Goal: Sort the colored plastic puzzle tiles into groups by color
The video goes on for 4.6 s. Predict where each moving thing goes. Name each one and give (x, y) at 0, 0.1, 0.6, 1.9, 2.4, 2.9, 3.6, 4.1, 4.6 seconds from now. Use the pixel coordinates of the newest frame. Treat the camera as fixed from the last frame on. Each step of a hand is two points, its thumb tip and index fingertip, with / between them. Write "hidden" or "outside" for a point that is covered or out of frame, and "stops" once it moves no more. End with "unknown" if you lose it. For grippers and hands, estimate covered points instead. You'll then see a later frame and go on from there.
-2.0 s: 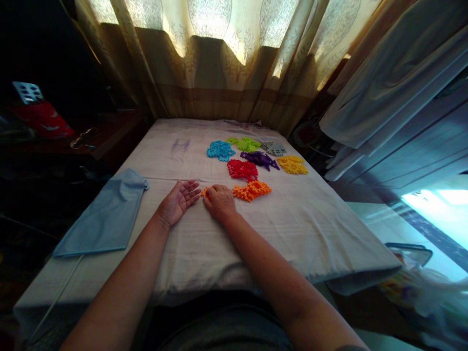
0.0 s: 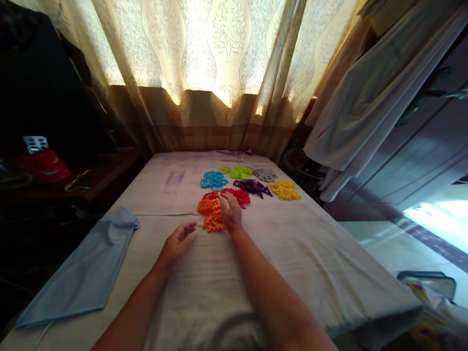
pile of colored puzzle tiles: (235, 193) (235, 192) (239, 191) (225, 198) (224, 194) (218, 191) (214, 198) (209, 199) (201, 196)
left hand: (197, 234)/(196, 225) (203, 237)/(201, 224) (216, 213)/(217, 203) (190, 193)/(190, 192) (189, 193)/(190, 192) (188, 194)/(190, 192) (189, 193)/(185, 189) (194, 194)/(189, 189) (178, 186)/(180, 180)
right hand: (224, 199)/(221, 195) (234, 196)/(231, 193) (289, 184)/(291, 182) (261, 167)/(264, 169) (237, 172)/(236, 177) unknown

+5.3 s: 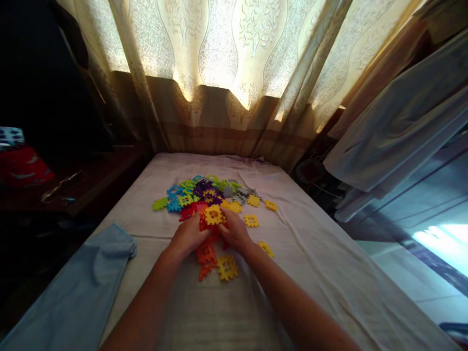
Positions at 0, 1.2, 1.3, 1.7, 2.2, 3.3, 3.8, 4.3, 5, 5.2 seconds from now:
pile of colored puzzle tiles: (210, 210) (208, 221) (209, 222) (209, 227) (206, 210) (210, 214) (211, 213) (214, 210) (200, 209) (200, 210)
left hand: (209, 230)/(204, 210) (208, 182)/(201, 189) (207, 190)/(202, 195) (202, 273)/(202, 229) (206, 239)/(210, 224) (183, 224)/(173, 211) (207, 233)/(195, 215) (220, 242)/(220, 228) (210, 242)/(204, 227) (213, 245)/(210, 231)
right hand: (220, 224)/(216, 207) (206, 191)/(204, 188) (208, 199)/(204, 192) (227, 277)/(217, 241) (218, 229)/(212, 214) (242, 202)/(239, 198) (240, 214)/(238, 208) (251, 229)/(250, 221) (201, 206)/(199, 203) (216, 198)/(213, 197)

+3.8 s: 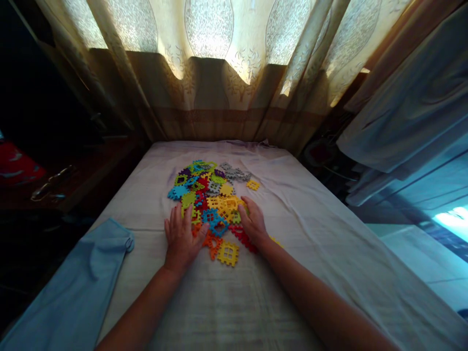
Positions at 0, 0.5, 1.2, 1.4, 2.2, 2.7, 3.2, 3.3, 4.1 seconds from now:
pile of colored puzzle tiles: (210, 203) (213, 200) (199, 199) stops
yellow puzzle tile with opening: hidden hidden hidden hidden (212, 245) (214, 239) (269, 215) (273, 220) (273, 221)
left hand: (205, 225)/(192, 206) (219, 233)/(219, 219) (208, 233)/(202, 218) (211, 237)/(208, 222) (179, 222)/(177, 212) (178, 221)/(177, 212) (176, 221)/(174, 211) (174, 221)/(172, 211) (220, 269)/(225, 252)
right hand: (240, 204)/(239, 197) (252, 219)/(252, 210) (199, 197)/(197, 193) (214, 188)/(212, 186) (218, 254)/(213, 236) (219, 249)/(216, 231) (272, 222)/(275, 214) (275, 225)/(277, 219) (277, 229)/(278, 223)

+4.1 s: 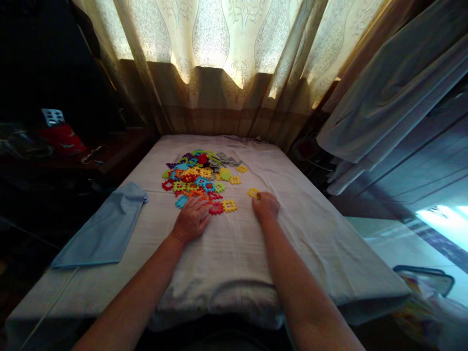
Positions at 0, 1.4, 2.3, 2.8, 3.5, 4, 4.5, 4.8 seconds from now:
yellow window puzzle tile: (229, 206) (229, 206) (261, 196) (258, 195) (261, 197) stops
left hand: (208, 215)/(212, 207) (209, 216)/(210, 213) (208, 216)/(211, 211) (207, 215)/(208, 211) (182, 183)/(182, 181) (191, 176)/(187, 176) stops
right hand: (255, 198)/(257, 195) (228, 212)/(226, 203) (257, 197)/(262, 193) (253, 194)/(253, 193) (293, 171)/(289, 179) (296, 177)/(293, 178) (293, 179)/(290, 177) (292, 177)/(290, 177)

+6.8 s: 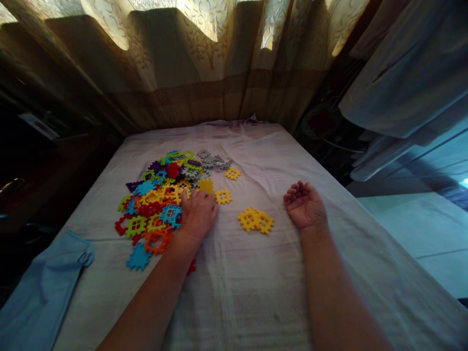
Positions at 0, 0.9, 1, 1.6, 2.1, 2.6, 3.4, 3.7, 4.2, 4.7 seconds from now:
yellow frame puzzle tile: (223, 197) (227, 199) (235, 198) (251, 214) (250, 215) (250, 215) hidden hidden hidden hidden
solid yellow puzzle tile: hidden hidden hidden (206, 189) (209, 190) (225, 194) (247, 210) (247, 210) (247, 210) hidden
solid yellow puzzle tile: hidden hidden hidden hidden hidden hidden (208, 196) (206, 198) (220, 194) (242, 213)
left hand: (217, 204)/(215, 201) (228, 207)/(221, 196) (235, 208)/(227, 196) (244, 216)/(236, 198) (209, 199)/(206, 184) (226, 202)/(220, 188) (218, 202)/(213, 194) (210, 203)/(202, 198) (215, 192)/(216, 196) (234, 210)/(236, 209)

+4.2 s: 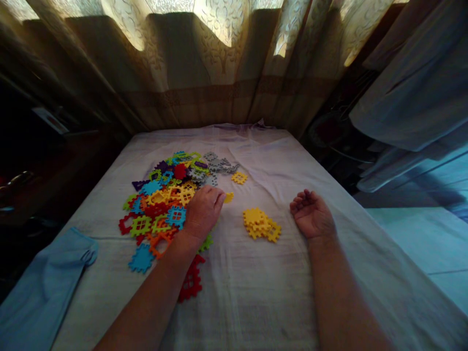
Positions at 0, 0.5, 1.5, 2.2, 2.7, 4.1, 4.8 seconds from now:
solid yellow puzzle tile: (228, 198) (249, 219) (249, 218) (249, 218) hidden hidden hidden
yellow window puzzle tile: hidden (188, 196) (195, 195) (240, 217) (240, 222) (240, 222) hidden
yellow puzzle tile: hidden hidden hidden (158, 197) (158, 197) (159, 205) (235, 225)
left hand: (223, 196)/(223, 199) (241, 215)/(243, 214) (196, 200)/(195, 188) (245, 224)/(242, 205) (228, 210)/(226, 198) (161, 212)/(157, 200) (237, 235)/(238, 216)
right hand: (307, 190)/(307, 193) (307, 192)/(307, 193) (304, 191)/(305, 194) (304, 178)/(299, 179) (295, 178)/(292, 180) (292, 179)/(292, 180) (290, 180)/(290, 180)

